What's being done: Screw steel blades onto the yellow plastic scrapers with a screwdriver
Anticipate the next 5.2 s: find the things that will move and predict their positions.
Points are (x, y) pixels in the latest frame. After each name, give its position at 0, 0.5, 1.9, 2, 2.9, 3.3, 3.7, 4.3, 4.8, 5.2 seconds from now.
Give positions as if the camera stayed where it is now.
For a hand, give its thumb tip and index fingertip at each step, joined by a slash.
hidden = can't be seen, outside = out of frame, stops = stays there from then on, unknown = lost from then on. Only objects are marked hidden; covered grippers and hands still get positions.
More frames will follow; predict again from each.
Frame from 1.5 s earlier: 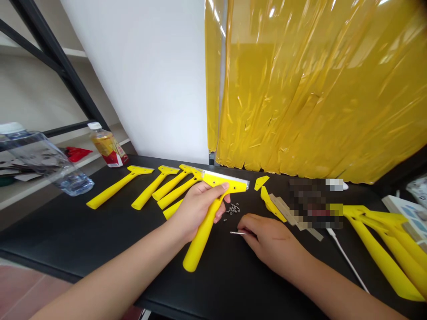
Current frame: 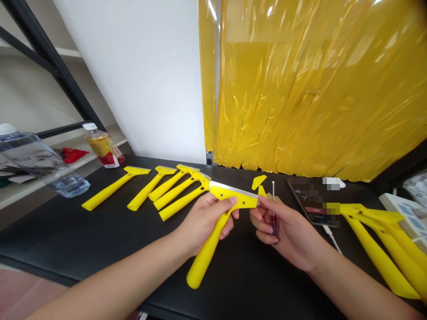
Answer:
yellow plastic scraper: (216, 231) (213, 227) (202, 215) (202, 215) (205, 216) (205, 220) (208, 226) (208, 228) (207, 226) (206, 224)
small screwdriver: (274, 211) (274, 211) (246, 224) (250, 223) (262, 225) (264, 221) (276, 210) (270, 214) (267, 207) (267, 206)
small steel screw: hidden hidden (223, 219) (223, 219) (223, 219) (235, 222) (237, 198) (235, 199) (234, 196) (232, 193)
left hand: (238, 197)/(239, 206) (229, 191)/(228, 213) (216, 179)/(214, 197) (216, 178)/(214, 197) (219, 181)/(216, 198) (221, 183)/(218, 199) (231, 192)/(225, 209) (233, 194)/(225, 211) (230, 192)/(222, 215) (229, 190)/(220, 213)
right hand: (259, 196)/(259, 211) (262, 195)/(251, 203) (242, 228)/(241, 230) (244, 226)/(243, 228) (251, 225)/(252, 231) (254, 223)/(255, 230) (277, 213)/(273, 212) (268, 219)/(264, 219) (266, 211)/(271, 210) (266, 209)/(271, 208)

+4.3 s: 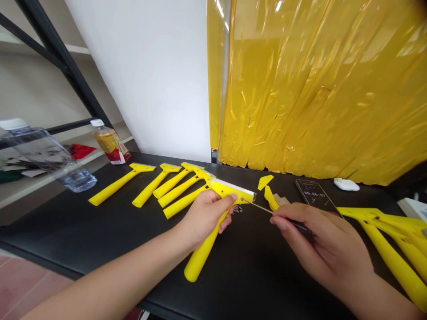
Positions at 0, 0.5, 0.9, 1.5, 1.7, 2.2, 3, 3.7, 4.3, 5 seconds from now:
yellow plastic scraper: (213, 228) (212, 226) (211, 224) (209, 224) (209, 223) (208, 223) (211, 217) (209, 206) (219, 216) (231, 235)
small screwdriver: (280, 217) (277, 209) (277, 208) (274, 206) (274, 209) (272, 209) (269, 214) (253, 239) (277, 204) (293, 209)
small steel screw: (242, 199) (241, 196) (239, 192) (237, 193) (237, 192) (236, 193) (236, 191) (231, 178) (254, 202) (269, 235)
left hand: (240, 194)/(232, 212) (236, 192)/(228, 216) (235, 190)/(226, 213) (234, 190)/(222, 216) (233, 190)/(221, 216) (233, 190)/(221, 215) (233, 192)/(216, 210) (225, 178)/(223, 187) (238, 191)/(237, 194) (257, 217)/(251, 213)
right hand: (278, 222)/(274, 222) (277, 214)/(281, 213) (276, 211)/(281, 210) (275, 216)/(279, 210) (274, 214)/(280, 220) (272, 214)/(277, 215) (265, 213)/(272, 234) (251, 227)/(234, 214) (256, 210)/(253, 217) (267, 204)/(254, 213)

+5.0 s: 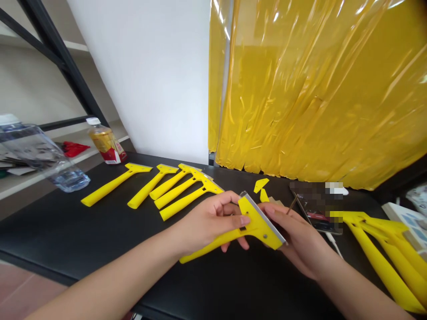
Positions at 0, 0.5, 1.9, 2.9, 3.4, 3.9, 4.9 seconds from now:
yellow plastic scraper: (228, 236) (208, 206) (207, 207) (208, 211) (208, 210) (208, 210) (210, 220)
small screwdriver: (288, 212) (273, 199) (255, 211) (261, 211) (255, 218) (259, 220) (279, 213)
small steel screw: (265, 236) (234, 183) (235, 188) (236, 192) (236, 192) (236, 192) (241, 202)
small steel screw: hidden hidden hidden hidden hidden (230, 225) (239, 219)
left hand: (254, 218)/(248, 215) (221, 178)/(216, 183) (224, 181)/(219, 185) (226, 185)/(222, 189) (226, 185)/(223, 189) (226, 186)/(223, 189) (232, 195)/(228, 199)
right hand: (264, 207)/(251, 215) (271, 206)/(266, 194) (252, 210)/(251, 211) (258, 212)/(255, 212) (251, 220)/(246, 219) (256, 221)/(252, 223) (277, 212)/(275, 212)

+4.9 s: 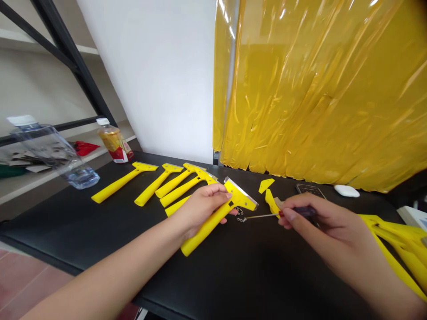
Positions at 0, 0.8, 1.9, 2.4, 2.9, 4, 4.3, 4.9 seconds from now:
yellow plastic scraper: (214, 219) (220, 236) (218, 235) (219, 234) (218, 227) (220, 215) stops
small screwdriver: (286, 213) (285, 211) (282, 221) (281, 227) (274, 217) (269, 212) (269, 212) (269, 216)
small steel screw: (246, 202) (257, 233) (255, 235) (255, 233) (249, 210) hidden hidden hidden
small steel screw: (244, 219) (244, 211) (243, 215) (243, 214) (239, 199) (235, 193) stops
left hand: (236, 194)/(232, 199) (249, 217)/(243, 219) (250, 218)/(244, 223) (248, 216)/(242, 222) (242, 202)/(237, 209) (236, 195)/(233, 200) stops
right hand: (283, 213)/(281, 212) (283, 212)/(280, 211) (282, 226)/(277, 224) (280, 234)/(274, 232) (275, 223)/(282, 228) (269, 216)/(272, 218) (267, 215)/(272, 220) (266, 206)/(270, 230)

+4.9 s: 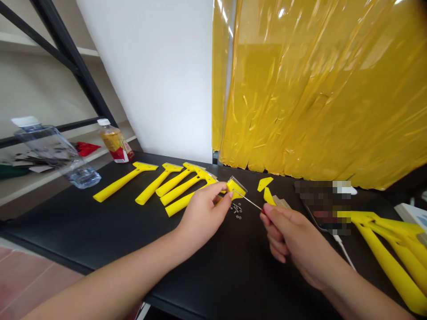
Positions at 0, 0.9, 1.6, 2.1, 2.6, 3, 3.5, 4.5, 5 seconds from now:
yellow plastic scraper: (218, 210) (142, 176) (127, 183) (121, 188) stops
small screwdriver: (266, 212) (300, 191) (282, 201) (265, 210) (276, 200) (271, 220) (290, 209) (262, 209) (268, 209)
yellow plastic scraper: (382, 251) (382, 251) (322, 237) (263, 224) (232, 217) (229, 217) (235, 220) (235, 232) (232, 230)
yellow plastic clamp plate: hidden (275, 206) (275, 206) (272, 202) (268, 196) (265, 209) (267, 236) stops
steel scraper blade: hidden hidden hidden hidden hidden hidden (282, 204) (256, 203) (254, 207)
left hand: (233, 194)/(233, 197) (168, 155)/(165, 159) (146, 167)/(133, 162) (243, 177)/(259, 189) (243, 192)/(242, 204) (240, 189)/(241, 198) (246, 195)/(245, 205) (255, 203)/(261, 207) (255, 203)/(257, 213)
right hand: (263, 203)/(267, 227) (289, 196)/(288, 202) unknown

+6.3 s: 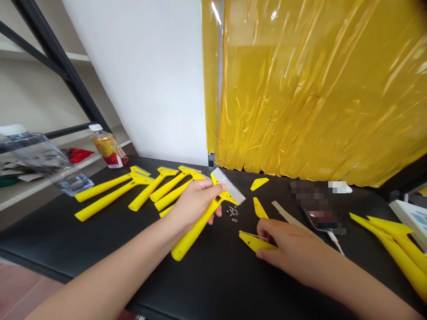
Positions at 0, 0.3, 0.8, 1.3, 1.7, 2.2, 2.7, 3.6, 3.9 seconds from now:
small screwdriver: (264, 239) (273, 207) (264, 209) (267, 208) (268, 221) (271, 210) (274, 203) (261, 211) (248, 235)
yellow plastic scraper: (204, 219) (208, 228) (219, 249) (219, 248) (217, 228) (221, 218) (226, 236) (213, 222) (212, 219)
yellow plastic clamp plate: (257, 243) (260, 216) (252, 222) (250, 218) (252, 216) (250, 207) (245, 203) (227, 189) (225, 187)
steel scraper blade: (229, 185) (235, 196) (256, 215) (257, 213) (255, 212) (254, 198) (248, 196) (230, 181) (228, 179)
left hand: (230, 186)/(221, 197) (236, 195)/(230, 208) (251, 210)/(250, 229) (253, 223)/(250, 228) (242, 224)/(248, 217) (239, 217)/(247, 189) (252, 205)/(253, 218) (234, 192)/(231, 210) (231, 189)/(229, 206)
right hand: (263, 249)/(266, 245) (260, 214)/(263, 221) (253, 218)/(258, 221) (254, 210)/(261, 218) (251, 220)/(258, 235) (257, 212)/(262, 225) (261, 207)/(259, 216) (257, 211)/(248, 213) (247, 230)/(236, 227)

